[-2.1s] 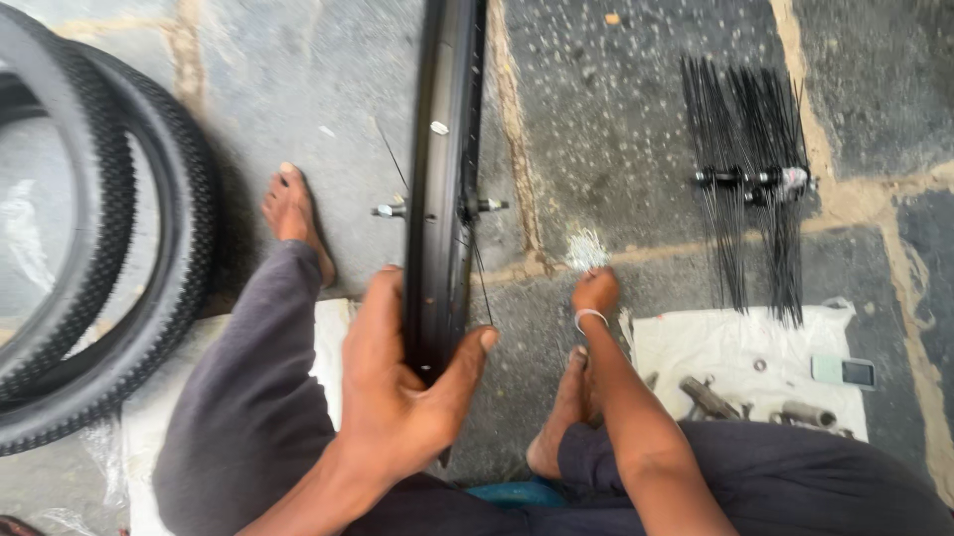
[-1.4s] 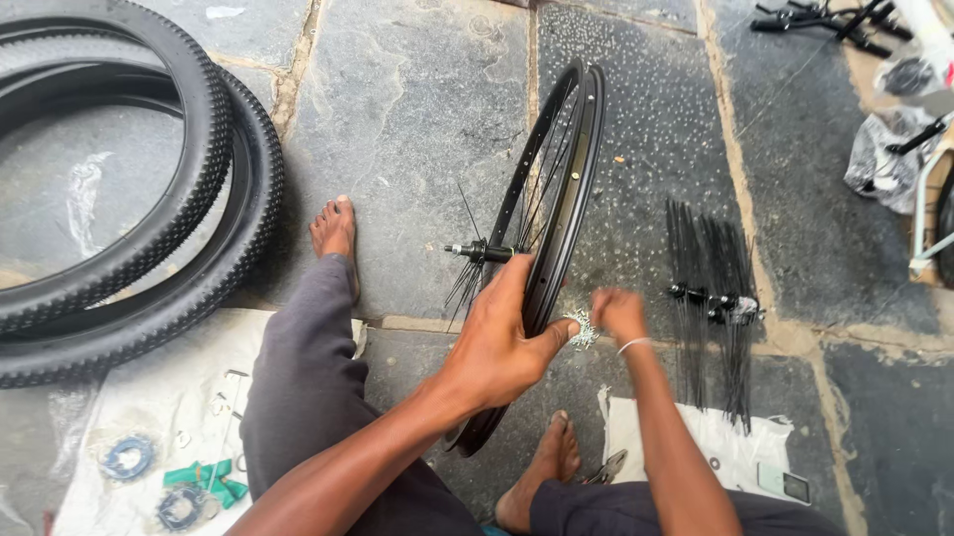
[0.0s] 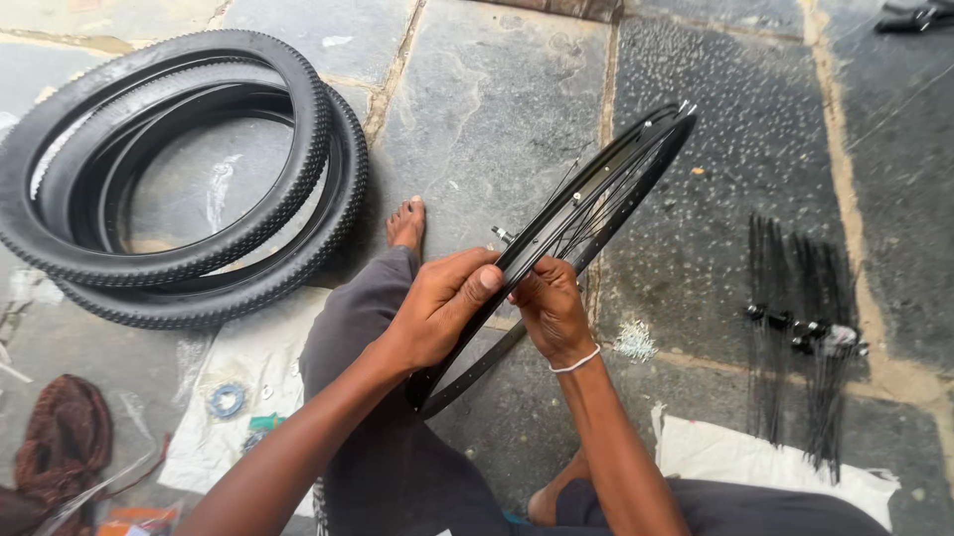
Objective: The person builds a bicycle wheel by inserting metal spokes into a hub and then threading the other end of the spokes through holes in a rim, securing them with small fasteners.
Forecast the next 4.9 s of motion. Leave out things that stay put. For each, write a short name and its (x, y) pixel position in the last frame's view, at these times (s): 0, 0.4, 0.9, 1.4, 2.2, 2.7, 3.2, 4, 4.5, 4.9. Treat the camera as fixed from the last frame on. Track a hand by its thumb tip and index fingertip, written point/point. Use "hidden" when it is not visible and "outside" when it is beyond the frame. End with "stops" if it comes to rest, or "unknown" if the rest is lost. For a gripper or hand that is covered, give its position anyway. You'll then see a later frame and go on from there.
black bicycle wheel with hub and spokes: (559, 246) (562, 241) (576, 245) (576, 245) (582, 243) (585, 245) (580, 238) (582, 227) (564, 224) (574, 215)
left hand: (495, 276)/(506, 269) (489, 285)/(468, 259) (472, 302)/(505, 277) (462, 301)/(495, 284) (468, 298)/(549, 250) (476, 300)/(544, 247) (507, 270)/(501, 251) (526, 247)/(528, 266) (549, 308)/(538, 259) (564, 313)/(547, 274)
right hand: (525, 270)/(510, 268) (517, 265)/(505, 292) (519, 270)/(508, 292) (519, 272)/(508, 293) (518, 275)/(505, 285) (522, 274)/(507, 293) (537, 264)/(520, 287) (549, 261)/(545, 253) (524, 302)/(518, 301) (546, 286)/(529, 282)

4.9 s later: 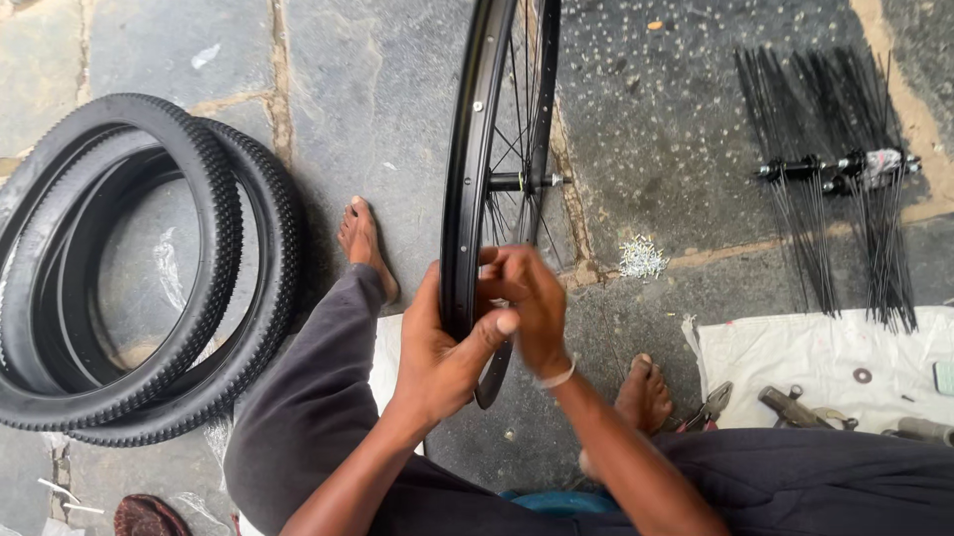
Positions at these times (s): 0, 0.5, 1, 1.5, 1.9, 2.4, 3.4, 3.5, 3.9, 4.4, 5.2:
black bicycle wheel with hub and spokes: (499, 179) (491, 180) (483, 182) (485, 183) (493, 193) (475, 199) (487, 174) (485, 179) (497, 174) (504, 175) (495, 172)
left hand: (513, 319)/(486, 270) (523, 325)/(491, 287) (516, 313)/(486, 279) (506, 316)/(472, 249) (512, 307)/(469, 295) (523, 300)/(487, 280) (601, 279)/(564, 220) (601, 274)/(567, 212) (598, 245)/(584, 207) (599, 265)/(572, 215) (443, 271)/(440, 223)
right hand: (507, 261)/(491, 261) (517, 211)/(522, 227) (509, 235)/(517, 223) (515, 239)/(519, 225) (618, 215)/(617, 202) (665, 317)/(673, 305) (563, 241)/(533, 197) (564, 243)/(539, 203) (560, 249)/(563, 224) (560, 246)/(564, 223) (482, 271)/(445, 246)

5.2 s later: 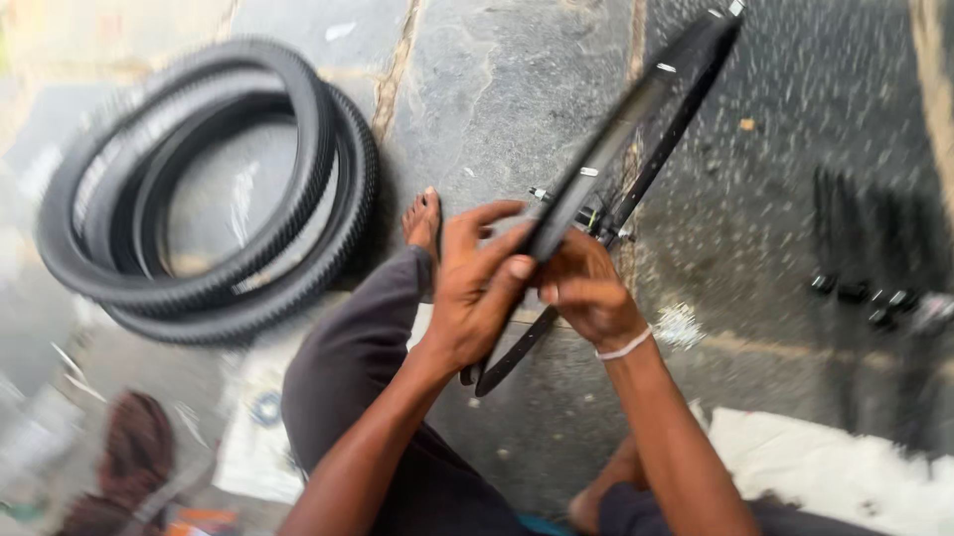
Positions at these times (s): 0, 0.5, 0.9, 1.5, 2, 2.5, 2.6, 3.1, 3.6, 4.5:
black bicycle wheel with hub and spokes: (596, 194) (586, 206) (588, 208) (586, 207) (593, 209) (591, 195) (592, 199) (536, 228) (576, 225) (577, 228)
left hand: (526, 263)/(535, 222) (460, 249)/(480, 221) (461, 247)/(479, 220) (463, 252)/(483, 220) (422, 236)/(460, 188) (570, 295)/(539, 267) (573, 291)/(540, 267) (541, 343)/(506, 320) (596, 346)/(583, 300) (640, 342)/(632, 299)
right hand: (550, 279)/(522, 247) (483, 260)/(459, 247) (480, 255)/(457, 249) (487, 240)/(453, 260) (527, 273)/(489, 224) (695, 182)/(675, 177) (745, 211)/(730, 229) (665, 344)/(683, 351) (687, 269)/(683, 273) (632, 318)/(623, 289)

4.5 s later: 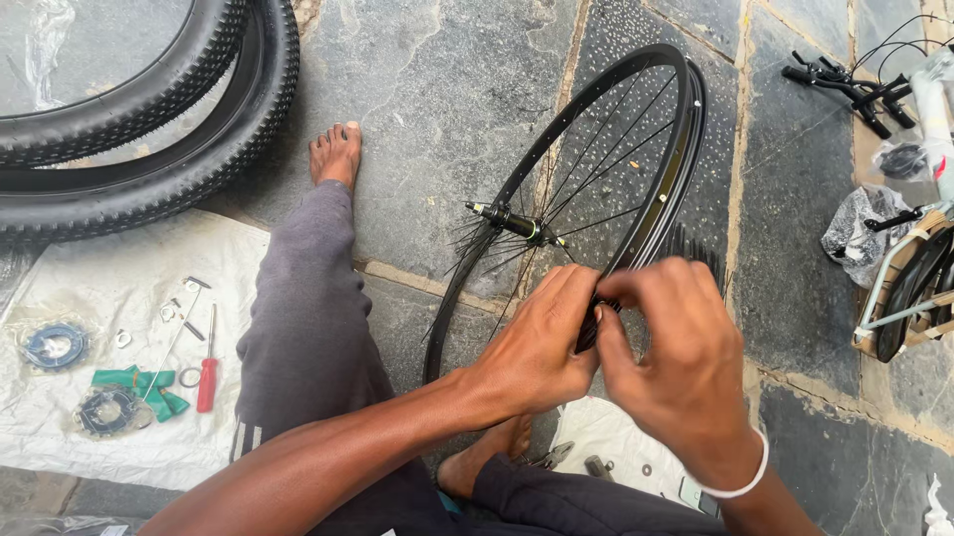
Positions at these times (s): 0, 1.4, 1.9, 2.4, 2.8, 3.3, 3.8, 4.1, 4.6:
black bicycle wheel with hub and spokes: (574, 220) (553, 243) (556, 244) (560, 249) (562, 245) (568, 247) (554, 253) (546, 249) (557, 253)
left hand: (597, 334)/(604, 296) (437, 312)/(460, 292) (449, 311)/(465, 287) (441, 319)/(495, 287) (455, 322)/(520, 283) (486, 274)/(496, 238) (458, 264)/(466, 219) (453, 259)/(459, 214) (452, 259)/(457, 217)
right hand: (609, 313)/(616, 287) (474, 253)/(459, 275) (478, 256)/(462, 274) (480, 256)/(464, 273) (477, 258)/(463, 274) (475, 254)/(439, 244) (471, 256)/(434, 249) (457, 246)/(413, 236) (473, 299)/(455, 243)

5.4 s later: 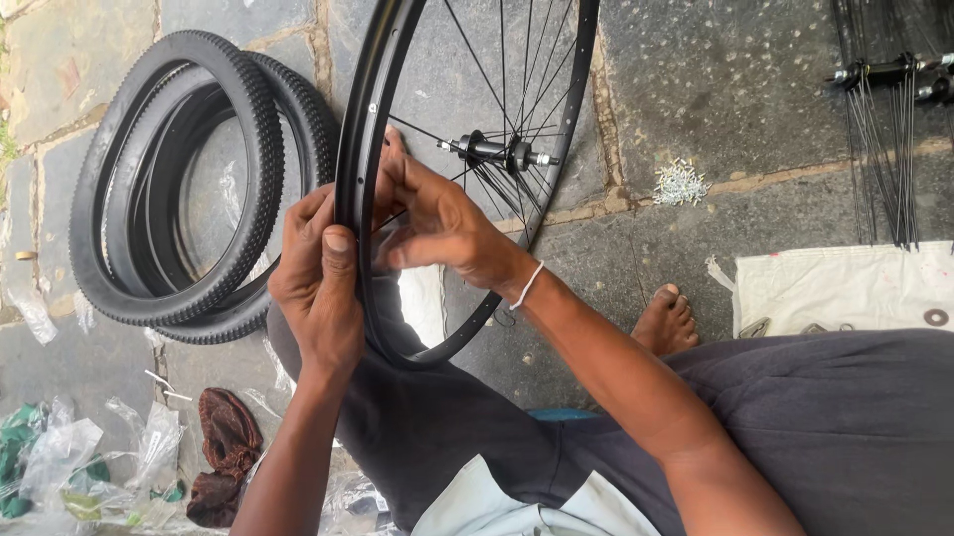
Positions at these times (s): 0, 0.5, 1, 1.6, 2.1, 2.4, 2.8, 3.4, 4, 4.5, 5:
black bicycle wheel with hub and spokes: (471, 152) (468, 150) (464, 151) (477, 129) (478, 134) (478, 132) (476, 129) (459, 123) (488, 83) (504, 95) (497, 94)
left hand: (341, 234)/(352, 189) (342, 231)/(351, 191) (359, 152)/(396, 132) (485, 154)/(476, 160) (471, 162)/(462, 177) (466, 162)/(454, 177) (397, 115)/(427, 113) (406, 90)/(452, 119) (520, 218)/(489, 188) (511, 230)/(479, 199) (507, 221)/(475, 199)
right hand: (381, 217)/(360, 230) (375, 220)/(344, 209) (349, 47)/(358, 22) (366, 32)/(381, 31) (371, 35)/(385, 35) (372, 42)/(384, 43) (374, 53)/(390, 47) outside (532, 171)/(537, 151) (536, 151)/(542, 160) (529, 131)/(538, 144)

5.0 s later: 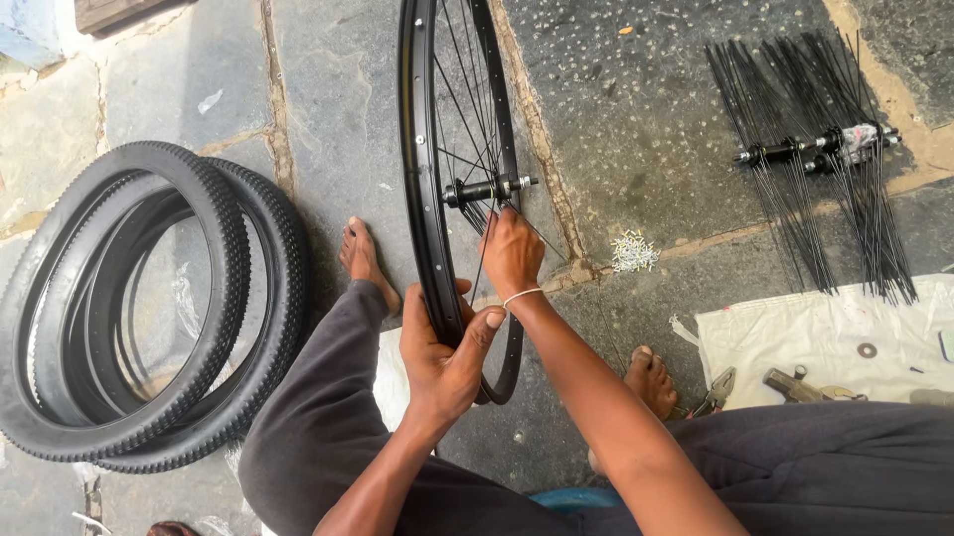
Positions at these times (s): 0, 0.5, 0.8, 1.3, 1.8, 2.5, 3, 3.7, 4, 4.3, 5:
black bicycle wheel with hub and spokes: (465, 189) (451, 190) (452, 193) (453, 209) (458, 195) (489, 208) (482, 225) (460, 255) (459, 262) (458, 269) (465, 261)
left hand: (497, 312)/(463, 292) (482, 308)/(448, 292) (480, 305)/(446, 284) (485, 320)/(442, 312) (506, 323)/(476, 299) (545, 299)/(513, 283) (544, 289)/(518, 276) (375, 358)/(410, 360) (379, 374)/(407, 396) (348, 425)/(370, 401) (356, 449)/(381, 412)
right hand: (492, 215)/(501, 225) (485, 211)/(490, 221) (496, 257)/(506, 242) (610, 247)/(622, 244) (648, 260)/(657, 262) (572, 238)/(559, 222) (520, 281)/(495, 232) (430, 317)/(420, 343) (478, 275)/(469, 286) (556, 229)/(560, 223) (570, 200)/(571, 198)

